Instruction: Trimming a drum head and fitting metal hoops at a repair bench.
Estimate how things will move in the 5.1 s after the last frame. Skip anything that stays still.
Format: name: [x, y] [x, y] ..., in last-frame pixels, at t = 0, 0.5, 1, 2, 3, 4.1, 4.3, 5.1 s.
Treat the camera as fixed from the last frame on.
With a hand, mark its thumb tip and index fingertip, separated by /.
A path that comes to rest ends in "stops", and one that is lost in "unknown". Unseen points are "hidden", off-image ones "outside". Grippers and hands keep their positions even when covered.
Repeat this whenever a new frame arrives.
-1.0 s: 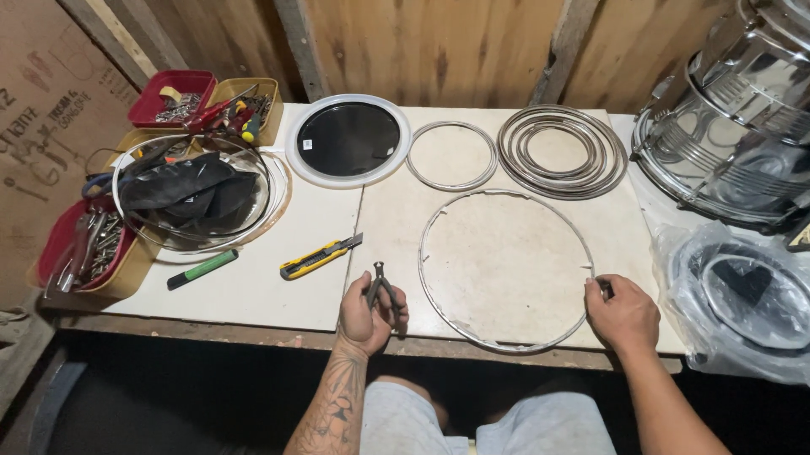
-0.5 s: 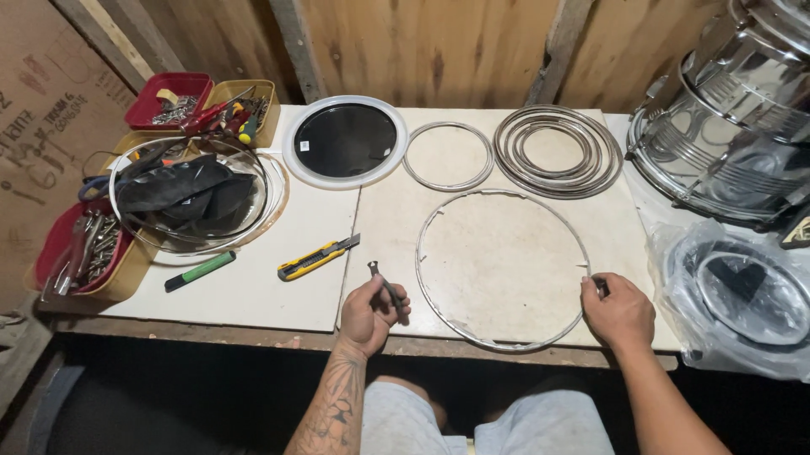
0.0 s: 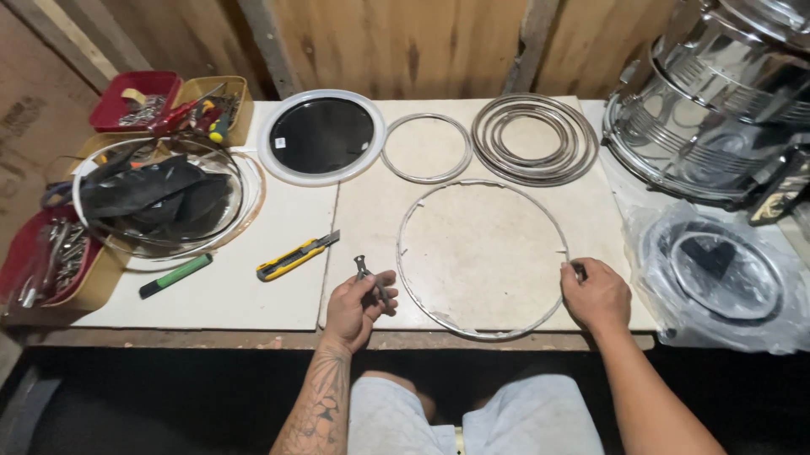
large thin metal drum hoop: [483, 260] [481, 259] [489, 261] [505, 275] [468, 276] [482, 223] [494, 215] [513, 209]
dark end-cutting pliers: [370, 282] [379, 282] [374, 281] [379, 285] [368, 275] [345, 256] [359, 263] [347, 284]
left hand: [375, 278]/[379, 282] [388, 282]/[395, 280] [376, 277]/[381, 284] [387, 285]/[402, 288] [370, 274]/[374, 284] [352, 259]/[357, 256] [371, 272]/[371, 270] [369, 299]/[366, 318]
right hand: [566, 265]/[573, 267] [564, 265]/[573, 262] [585, 252]/[574, 260] [474, 380]/[473, 356] [548, 257]/[563, 254] [618, 185]/[618, 210] [632, 188]/[629, 216] [689, 211]/[680, 236]

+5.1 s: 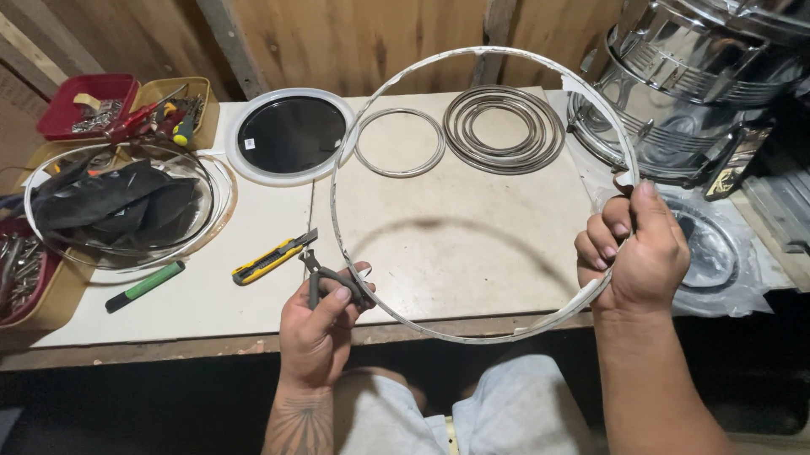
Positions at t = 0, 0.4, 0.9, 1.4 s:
large thin metal drum hoop: [483, 195] [468, 196] [456, 218] [453, 224]
dark end-cutting pliers: [324, 278] [306, 286] [312, 290] [324, 286]
left hand: [347, 292]/[345, 311] [346, 307]/[331, 320] [356, 314]/[333, 326] [368, 306]/[349, 318]
right hand: [644, 185]/[638, 209] [633, 188]/[614, 190] [594, 201]/[578, 204] [574, 215]/[562, 221]

